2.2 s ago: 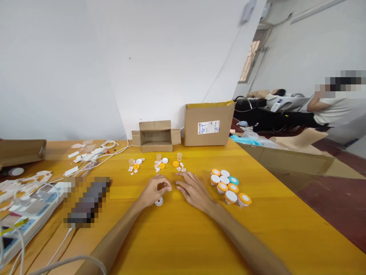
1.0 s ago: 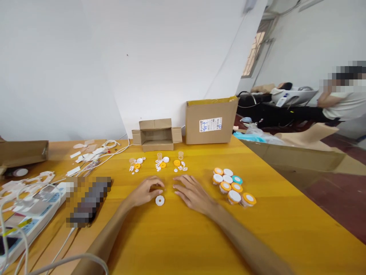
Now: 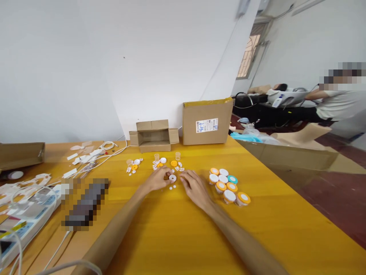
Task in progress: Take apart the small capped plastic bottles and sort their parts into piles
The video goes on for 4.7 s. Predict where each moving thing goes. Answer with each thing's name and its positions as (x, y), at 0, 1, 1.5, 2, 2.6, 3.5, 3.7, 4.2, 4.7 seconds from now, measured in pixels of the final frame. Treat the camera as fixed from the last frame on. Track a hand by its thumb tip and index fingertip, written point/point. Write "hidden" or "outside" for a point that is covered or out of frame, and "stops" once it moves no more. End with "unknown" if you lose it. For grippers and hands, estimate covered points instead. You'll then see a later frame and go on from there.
tiny white plastic piece: (174, 186) (170, 183) (168, 181) (169, 180) (169, 180) hidden hidden hidden hidden
left hand: (172, 180)/(172, 179) (170, 188)/(172, 191) (165, 178)/(170, 177) (162, 179)/(168, 178) (170, 187)/(175, 185) (190, 175)/(182, 162) (188, 170)/(183, 159) (187, 164)/(185, 160) (188, 160)/(184, 152)
right hand: (182, 178)/(176, 179) (178, 186)/(173, 190) (171, 192)/(165, 188) (168, 193)/(167, 187) (176, 184)/(172, 178) (181, 151)/(178, 156) (183, 155)/(180, 160) (185, 170)/(185, 164) (185, 179)/(186, 169)

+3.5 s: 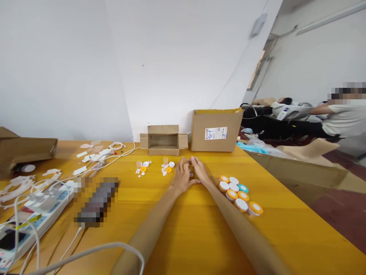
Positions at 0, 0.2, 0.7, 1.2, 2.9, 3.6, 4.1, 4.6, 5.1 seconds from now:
small clear plastic bottle: (224, 180) (224, 180) (224, 180) (224, 180) (224, 180) hidden hidden hidden (213, 187)
left hand: (199, 181)/(191, 167) (196, 176)/(191, 164) (195, 170)/(193, 165) (197, 165)/(192, 157) (181, 156)/(184, 154) (185, 171)/(185, 165) (185, 177)/(186, 173) (183, 184)/(184, 182) (179, 191)/(179, 187)
right hand: (190, 156)/(186, 160) (193, 160)/(188, 165) (194, 175)/(193, 169) (194, 184)/(195, 174) (184, 170)/(188, 158) (212, 176)/(215, 179) (212, 178)/(215, 179) (213, 182)/(212, 176) (203, 181)/(203, 177)

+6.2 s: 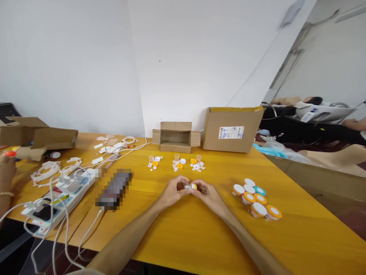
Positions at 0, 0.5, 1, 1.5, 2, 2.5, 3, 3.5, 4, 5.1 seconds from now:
small clear plastic bottle: (190, 187) (190, 188) (189, 187) (182, 182) (182, 184) (185, 186) stops
left hand: (193, 190)/(190, 184) (193, 192)/(190, 186) (193, 191)/(189, 184) (189, 187)/(187, 178) (183, 191)/(186, 179) (187, 190)/(189, 182) (191, 191)/(188, 186) (186, 180)/(187, 187) (183, 175)/(183, 186) (183, 174)/(181, 188)
right hand: (189, 189)/(189, 188) (187, 194)/(189, 189) (184, 190)/(188, 188) (183, 191)/(185, 185) (192, 189)/(185, 185) (184, 187)/(184, 186) (187, 186)/(187, 189) (185, 188)/(185, 188) (181, 191)/(182, 184) (183, 190)/(182, 187)

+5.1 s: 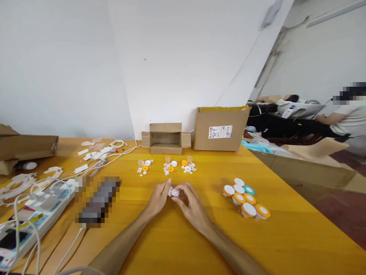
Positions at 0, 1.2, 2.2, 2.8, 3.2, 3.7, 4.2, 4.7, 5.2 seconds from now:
small clear plastic bottle: (176, 193) (176, 192) (176, 192) (176, 192) (183, 188) (182, 187) (182, 185) hidden hidden
orange cap with white inner assembly: hidden hidden hidden hidden (172, 188) (169, 181) (174, 185) (175, 188) (178, 192)
left hand: (173, 179)/(172, 194) (172, 179)/(172, 194) (172, 178)/(173, 193) (173, 178)/(173, 193) (170, 177)/(171, 190) (168, 174)/(170, 180) (175, 182)/(173, 183) (178, 188)/(175, 187) (179, 189)/(180, 190)
right hand: (174, 196)/(173, 193) (173, 198)/(173, 191) (172, 200)/(174, 189) (174, 197)/(174, 193) (181, 190)/(180, 188) (178, 192)/(178, 192) (181, 189)/(180, 181) (187, 189)/(179, 183) (179, 193)/(174, 194)

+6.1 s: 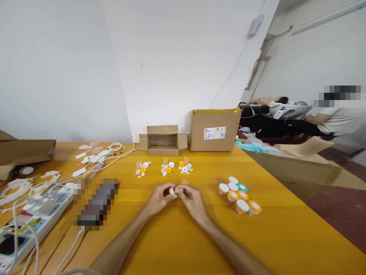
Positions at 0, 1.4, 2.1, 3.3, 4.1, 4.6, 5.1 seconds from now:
orange cap with white inner assembly: (173, 191) (174, 189) (175, 189) (180, 183) (180, 183) (185, 180) (192, 176)
right hand: (175, 189)/(174, 194) (172, 192)/(174, 191) (177, 186)/(176, 198) (182, 182)/(179, 194) (183, 182)/(179, 193) (187, 179)/(181, 188) (194, 176)/(187, 184)

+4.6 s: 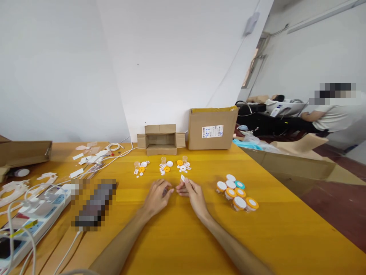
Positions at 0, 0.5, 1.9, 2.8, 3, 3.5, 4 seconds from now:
orange cap with white inner assembly: (183, 179) (190, 175) (174, 187) stops
left hand: (172, 189)/(173, 191) (175, 192)/(178, 193) (173, 186)/(175, 186) stops
right hand: (185, 178)/(179, 187) (192, 175)/(185, 182) (173, 187)/(171, 192) (177, 184)/(176, 197) (177, 184)/(177, 197) (178, 183)/(178, 194) (180, 190)/(180, 193)

